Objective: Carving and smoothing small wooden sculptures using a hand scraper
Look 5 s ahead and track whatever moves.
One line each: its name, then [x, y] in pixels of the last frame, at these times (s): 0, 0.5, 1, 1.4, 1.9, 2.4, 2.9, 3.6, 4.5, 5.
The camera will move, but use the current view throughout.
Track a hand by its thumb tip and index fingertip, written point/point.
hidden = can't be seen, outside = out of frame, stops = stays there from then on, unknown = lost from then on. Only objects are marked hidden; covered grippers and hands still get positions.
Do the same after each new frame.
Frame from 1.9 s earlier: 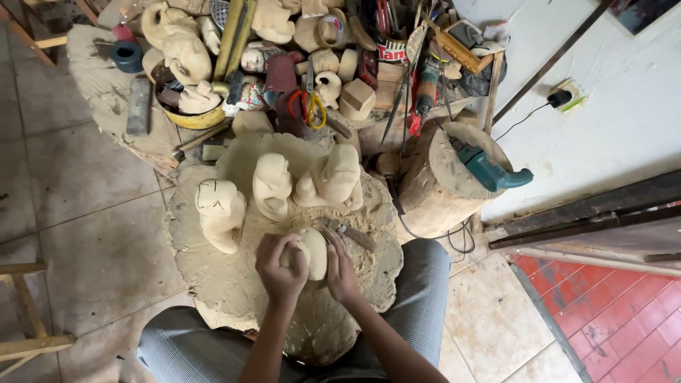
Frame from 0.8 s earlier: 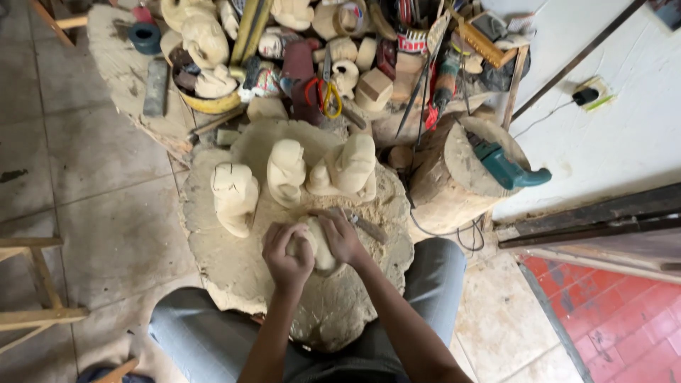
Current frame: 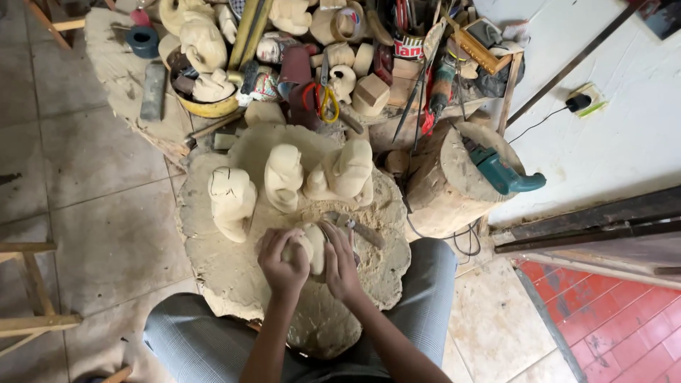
pale carved wooden figurine: [309, 248] [308, 247] [312, 250] [312, 250] [316, 250] [315, 248] [318, 251] [313, 255] [321, 262] [330, 270]
dark maroon sandpaper piece: hidden hidden hidden hidden hidden hidden hidden [357, 220] [358, 269] [358, 269]
left hand: [292, 239]/[303, 235] [287, 240]/[299, 237] [299, 235]/[309, 234] [291, 237]/[302, 235] [294, 235]/[304, 234] [290, 235]/[303, 234] [291, 241]/[304, 239] [278, 225]/[292, 230] [272, 199]/[299, 167] [395, 246]/[400, 204]
right hand: [328, 244]/[319, 224] [325, 244]/[316, 224] [329, 236]/[319, 220] [331, 242]/[320, 222] [336, 237]/[322, 221] [336, 233]/[324, 219] [327, 220]/[320, 216] [364, 210]/[347, 210] [372, 213]/[347, 180] [382, 209]/[349, 187]

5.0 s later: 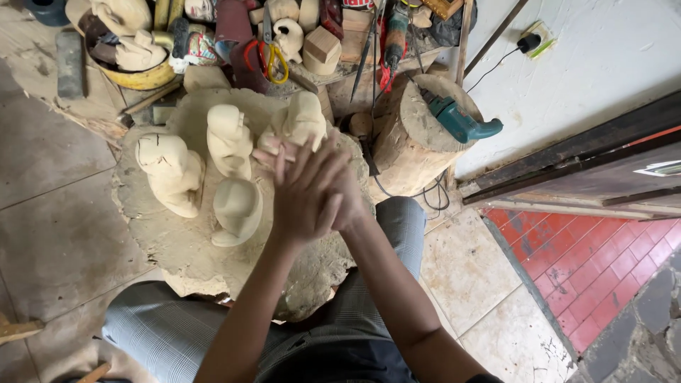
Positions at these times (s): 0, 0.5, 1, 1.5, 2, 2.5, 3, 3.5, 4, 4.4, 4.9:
pale carved wooden figurine: [237, 210] [237, 210] [237, 210] [237, 210] [237, 210] [247, 201] [263, 194] [264, 184] [256, 169] [262, 182] [250, 178]
dark maroon sandpaper piece: [294, 217] [294, 217] [294, 217] [294, 217] [295, 207] [296, 207] [310, 195] [287, 181] [269, 173] hidden hidden
left hand: [344, 196]/[347, 151] [279, 118]/[281, 70] [197, 113]/[249, 56] [238, 118]/[263, 84] [178, 156]/[225, 180] [248, 189]/[246, 160] [208, 181]/[230, 180] [223, 185]/[240, 178] [250, 174]/[261, 173] [235, 188]/[248, 181] [227, 187]/[242, 182]
right hand: [326, 158]/[292, 140] [305, 129]/[288, 119] [290, 136]/[277, 91] [281, 163]/[250, 117] [292, 218]/[292, 207] [286, 229]/[299, 218] [312, 199]/[313, 208] [287, 194]/[283, 189] [273, 183]/[268, 165] [255, 169]/[245, 173] [275, 196]/[269, 179]

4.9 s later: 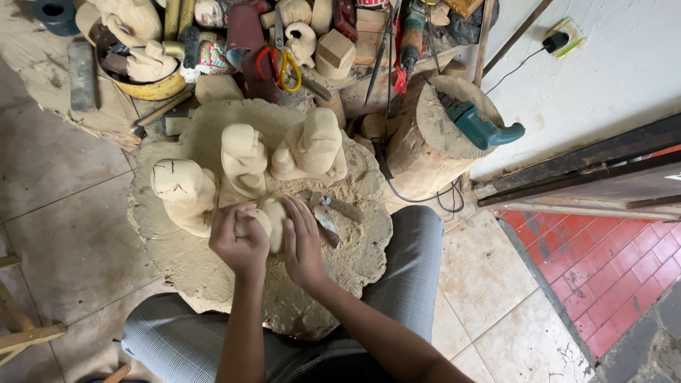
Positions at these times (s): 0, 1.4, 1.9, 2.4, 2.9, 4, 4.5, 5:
pale carved wooden figurine: [266, 223] [273, 235] [272, 234] [260, 228] [268, 225] [278, 231] [276, 234] [268, 224]
left hand: [240, 212]/[254, 206] [244, 222]/[257, 213] [244, 222]/[257, 212] [245, 224]/[256, 213] [247, 223]/[259, 213] [249, 224]/[261, 213] [243, 228]/[255, 217] [247, 222]/[257, 211]
right hand: [289, 222]/[282, 202] [296, 212]/[286, 197] [278, 193]/[266, 195] [273, 207]/[265, 196] [289, 230]/[282, 203] [297, 209]/[281, 195] [278, 194]/[267, 194] [279, 200]/[266, 191]

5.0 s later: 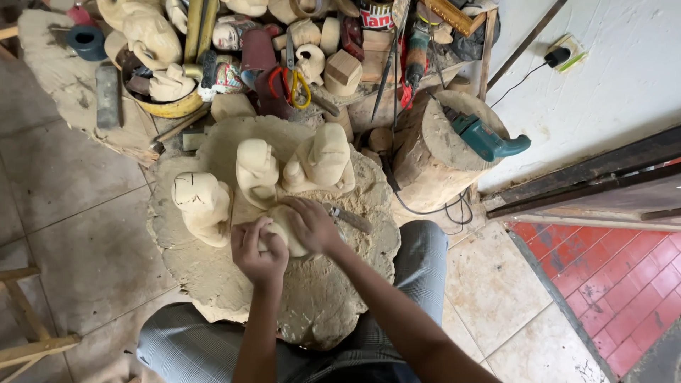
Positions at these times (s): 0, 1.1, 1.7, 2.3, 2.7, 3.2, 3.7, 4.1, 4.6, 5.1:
left hand: [261, 232]/[271, 221] [257, 233]/[268, 221] [257, 240]/[268, 228] [270, 216]/[278, 214] [262, 218]/[270, 215] [267, 217]/[273, 214] [265, 215]/[273, 216] [263, 220]/[271, 219] [264, 221]/[273, 219] [270, 217]/[279, 216]
right hand: [291, 211]/[278, 203] [289, 240]/[283, 213] [287, 238]/[276, 216] [299, 224]/[293, 203] [295, 226]/[291, 206] [304, 225]/[295, 211] [297, 221]/[292, 207] [287, 207]/[279, 199] [278, 214]/[273, 204] [293, 224]/[285, 202]

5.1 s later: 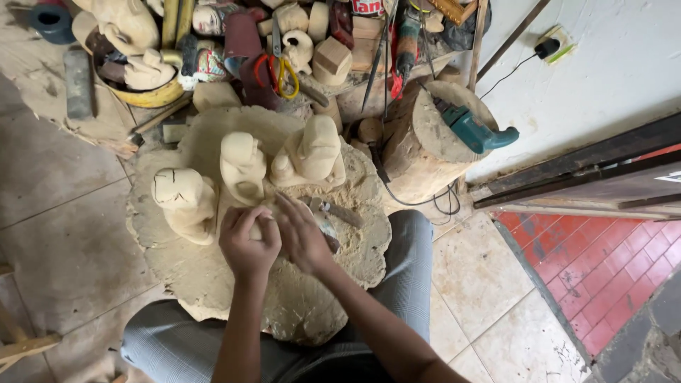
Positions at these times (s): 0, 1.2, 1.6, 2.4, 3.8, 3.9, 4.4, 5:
pale carved wooden figurine: [268, 221] [270, 233] [278, 230] [279, 243] [249, 254] [251, 253] [246, 248] [255, 244]
dark maroon sandpaper piece: hidden hidden [304, 245] [323, 274] stops
left hand: [258, 213]/[268, 212] [253, 216]/[262, 215] [253, 216]/[261, 215] [249, 214]/[260, 215] [245, 219]/[246, 215] [243, 219]/[245, 215] [237, 222]/[243, 215] [246, 222]/[249, 215]
right hand: [282, 219]/[274, 196] [297, 242]/[289, 217] [309, 216]/[303, 193] [345, 206]/[346, 201] [273, 224]/[267, 201] [275, 210]/[264, 196] [265, 211]/[253, 199] [288, 226]/[281, 205]

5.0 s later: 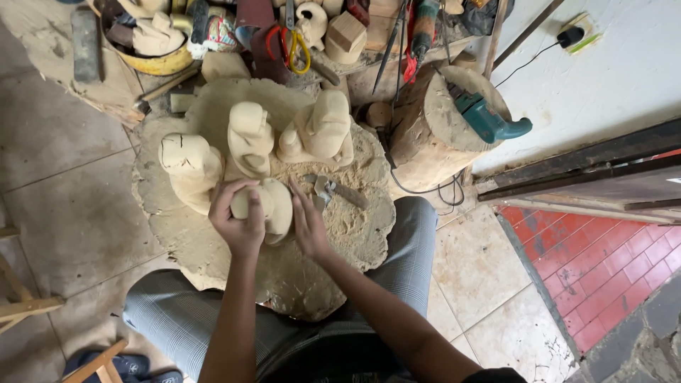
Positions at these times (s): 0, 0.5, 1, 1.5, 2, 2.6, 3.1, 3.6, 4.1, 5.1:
pale carved wooden figurine: [265, 207] [266, 203] [282, 214] [306, 208] [296, 228] [296, 228] [296, 228] [296, 228] [292, 210] [292, 202]
dark maroon sandpaper piece: [335, 236] [335, 236] [335, 236] [335, 236] [335, 236] [335, 236] [335, 236] [335, 236] [312, 227] [344, 193]
left hand: [254, 191]/[258, 184] [258, 189]/[260, 178] [266, 191]/[273, 184] [295, 175]/[307, 175] [252, 191]/[267, 153] [325, 187]/[324, 136] [334, 184]/[337, 128] [337, 151]/[356, 104] [298, 224]/[303, 170] [305, 222]/[290, 171]
right hand: [295, 199]/[289, 178] [291, 197]/[283, 179] [328, 183]/[322, 167] [358, 191]/[341, 182] [347, 169]/[307, 150] [337, 194]/[319, 149] [369, 188]/[319, 145] [370, 169]/[295, 145] [306, 236]/[313, 218] [366, 189]/[363, 188]

